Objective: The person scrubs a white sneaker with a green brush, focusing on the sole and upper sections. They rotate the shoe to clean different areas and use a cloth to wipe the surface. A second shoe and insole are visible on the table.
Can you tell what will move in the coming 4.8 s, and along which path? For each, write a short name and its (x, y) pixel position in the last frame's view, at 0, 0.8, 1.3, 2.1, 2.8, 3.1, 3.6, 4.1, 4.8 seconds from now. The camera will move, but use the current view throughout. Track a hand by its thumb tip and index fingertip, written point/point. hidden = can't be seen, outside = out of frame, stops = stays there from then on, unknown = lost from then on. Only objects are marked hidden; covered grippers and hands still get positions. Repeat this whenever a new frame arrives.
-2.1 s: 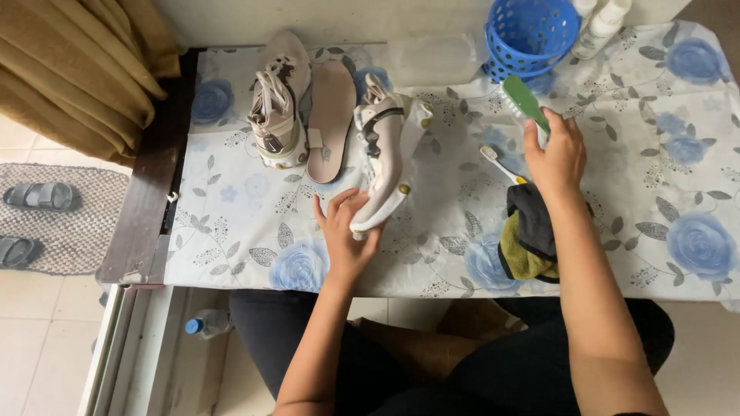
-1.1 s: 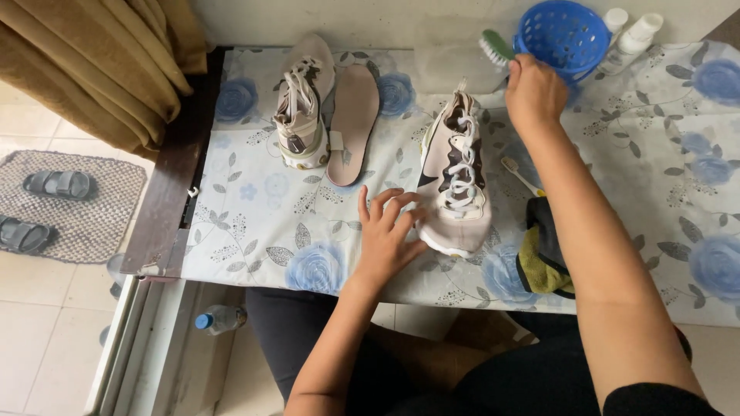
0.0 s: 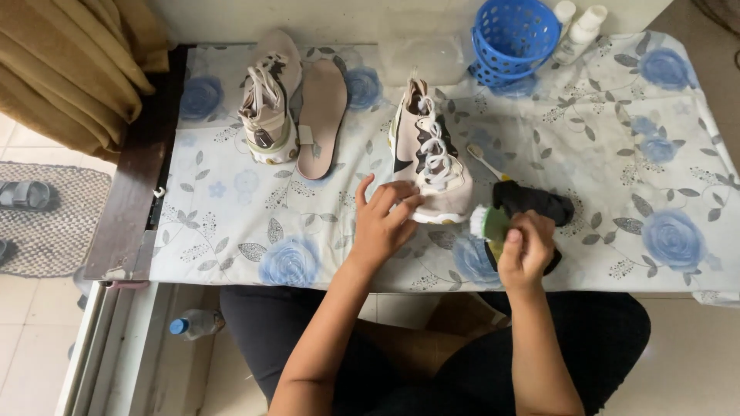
white and pale pink sneaker: (429, 156) (460, 152) (437, 165) (430, 167) (424, 164) (428, 162) (425, 166) (431, 169) (435, 167)
green scrub brush: (499, 226) (559, 219) (531, 234) (493, 241) (483, 236) (489, 234) (537, 217) (501, 243) (499, 245)
left hand: (417, 208)/(422, 200) (475, 209)/(484, 196) (488, 238)/(486, 219) (472, 215)/(460, 215) (473, 215)/(462, 215) (478, 215)/(465, 217) (480, 227)/(465, 217) (476, 240)/(468, 223) (482, 231)/(473, 224)
right hand: (514, 229)/(506, 236) (557, 205)/(577, 223) (550, 209)/(560, 235) (511, 214)/(520, 241) (506, 209)/(514, 233) (509, 207)/(517, 231) (563, 194)/(566, 220) (526, 213)/(531, 241) (524, 218)/(530, 244)

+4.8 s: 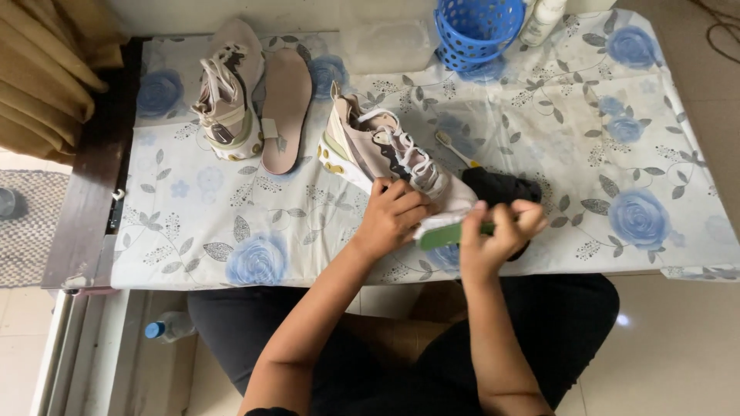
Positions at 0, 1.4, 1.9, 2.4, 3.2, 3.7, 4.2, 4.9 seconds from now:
green scrub brush: (460, 233) (456, 234) (486, 216) (462, 232) (451, 237) (496, 220) (450, 235) (451, 234)
left hand: (439, 220)/(432, 213) (429, 232)/(423, 220) (433, 234)/(420, 220) (428, 237)/(419, 223) (429, 218)/(418, 221) (435, 230)/(417, 221) (434, 224)/(418, 220) (428, 219)/(416, 214)
right hand: (483, 205)/(491, 231) (475, 201)/(485, 227) (509, 185)/(514, 209) (484, 199)/(494, 226) (472, 204)/(483, 230) (521, 195)/(526, 222) (469, 205)/(481, 233) (472, 199)/(481, 228)

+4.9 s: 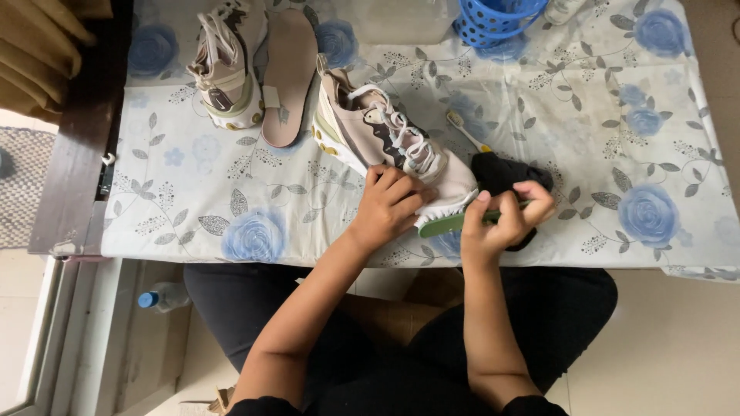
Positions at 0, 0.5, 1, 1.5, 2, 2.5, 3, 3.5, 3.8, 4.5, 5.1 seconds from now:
green scrub brush: (460, 221) (511, 206) (458, 223) (457, 225) (504, 211) (462, 224) (481, 219) (506, 210) (512, 208) (505, 213) (450, 227)
left hand: (438, 204)/(425, 198) (440, 217)/(424, 205) (434, 215)/(425, 207) (436, 208)/(424, 205) (440, 221)/(424, 207) (438, 216)/(427, 207) (440, 223)/(431, 204) (445, 221)/(429, 209) (445, 220)/(428, 208) (444, 219)/(429, 207) (437, 213)/(426, 207)
right hand: (485, 186)/(492, 217) (548, 177)/(550, 212) (493, 192)/(498, 226) (490, 191)/(495, 221) (539, 183)/(539, 214) (492, 191)/(496, 223) (512, 187)/(516, 218) (536, 181)/(537, 212) (543, 176)/(545, 208) (542, 186)/(543, 218) (479, 194)/(487, 226)

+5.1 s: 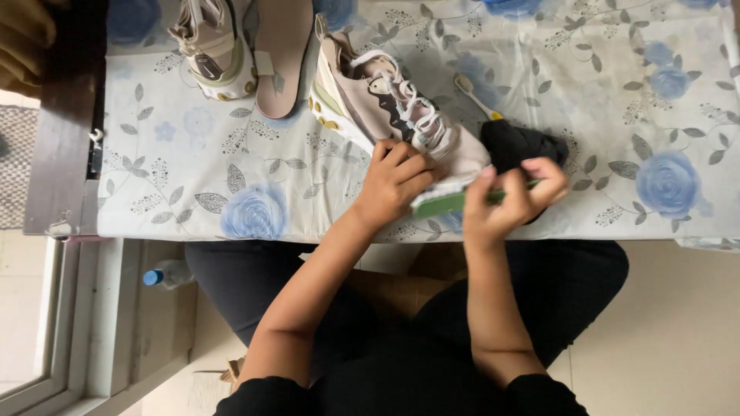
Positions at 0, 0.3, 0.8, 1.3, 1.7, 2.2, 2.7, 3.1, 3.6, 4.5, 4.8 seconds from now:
white and pale pink sneaker: (393, 109) (392, 106) (392, 113) (404, 122) (388, 141) (359, 133) (333, 135) (331, 136) (314, 139) (330, 131) (345, 129)
green scrub brush: (460, 200) (461, 199) (505, 184) (504, 195) (465, 211) (442, 182) (402, 213) (395, 210) (389, 161) (379, 178) (394, 178)
left hand: (446, 185)/(434, 179) (443, 186)/(434, 180) (449, 196)/(436, 179) (443, 209)/(437, 190) (420, 227)/(409, 197) (393, 226)/(389, 201) (361, 235)/(363, 203) (342, 240)/(348, 212) (296, 236)/(311, 210) (266, 221)/(299, 196) (284, 220)/(310, 190)
right hand: (493, 163)/(500, 198) (490, 160)/(498, 194) (540, 142)/(537, 169) (539, 148)/(524, 173) (489, 155)/(488, 153) (460, 133)/(459, 148) (407, 152)/(416, 184) (391, 155)/(412, 185) (387, 115)/(406, 144) (380, 124)/(400, 159) (402, 127)/(416, 161)

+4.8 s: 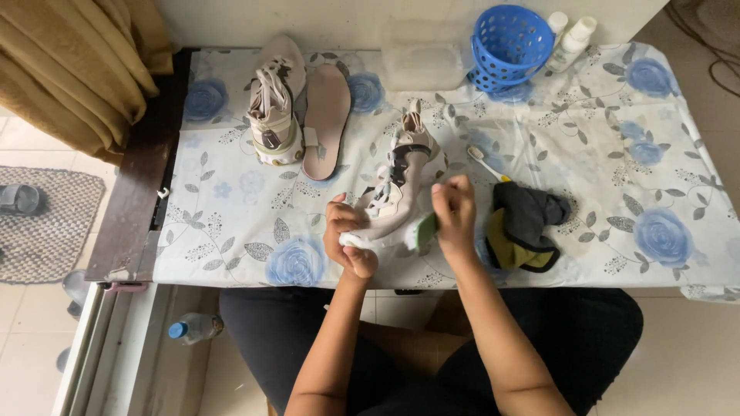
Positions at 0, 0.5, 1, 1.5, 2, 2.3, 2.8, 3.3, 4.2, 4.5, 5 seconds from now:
white and pale pink sneaker: (397, 185) (404, 185) (395, 173) (393, 168) (394, 164) (405, 167) (411, 165) (414, 165) (411, 172) stops
green scrub brush: (427, 226) (429, 224) (430, 190) (435, 200) (424, 208) (441, 215) (444, 205) (455, 203) (447, 210) (430, 232) (455, 198)
left hand: (349, 256)/(364, 234) (356, 262)/(356, 236) (343, 248)/(350, 226) (386, 234)/(370, 221) (385, 231)/(373, 222) (403, 237)/(394, 224) (396, 226)/(397, 223) (405, 236)/(402, 227) (403, 242)/(399, 230) (396, 240)/(391, 225) (406, 248)/(402, 234)
right hand: (433, 185)/(444, 213) (439, 179)/(443, 197) (441, 165)/(449, 192) (446, 164)/(446, 178) (431, 170)/(447, 192) (446, 165)/(464, 194) (448, 159)/(461, 187) (459, 165)/(473, 190) (454, 168)/(465, 194) (433, 184)/(447, 213) (457, 168)/(469, 193)

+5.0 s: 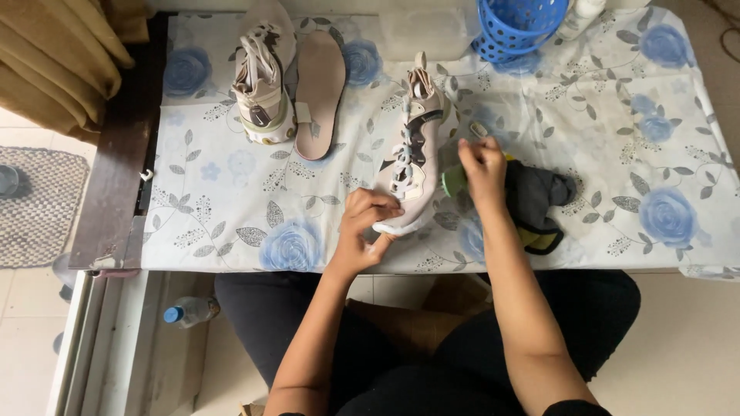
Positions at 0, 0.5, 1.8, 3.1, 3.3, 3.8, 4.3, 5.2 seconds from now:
white and pale pink sneaker: (413, 150) (414, 154) (419, 153) (424, 154) (423, 154) (424, 151) (424, 154) (438, 164)
green scrub brush: (458, 177) (431, 235) (456, 212) (470, 206) (434, 241) (469, 197) (444, 228) (481, 223)
left hand: (408, 233)/(403, 218) (408, 228)/(406, 221) (410, 226)/(414, 219) (414, 228)/(420, 217) (417, 229)/(422, 215) (418, 228)/(422, 216) (411, 226)/(420, 216) (437, 237)/(444, 234)
right hand: (460, 144)/(473, 172) (439, 185)/(460, 215) (474, 174)/(478, 200) (494, 172)/(495, 202) (452, 196)/(464, 226) (490, 162)/(496, 191) (462, 180)/(473, 213) (502, 181)/(500, 212)

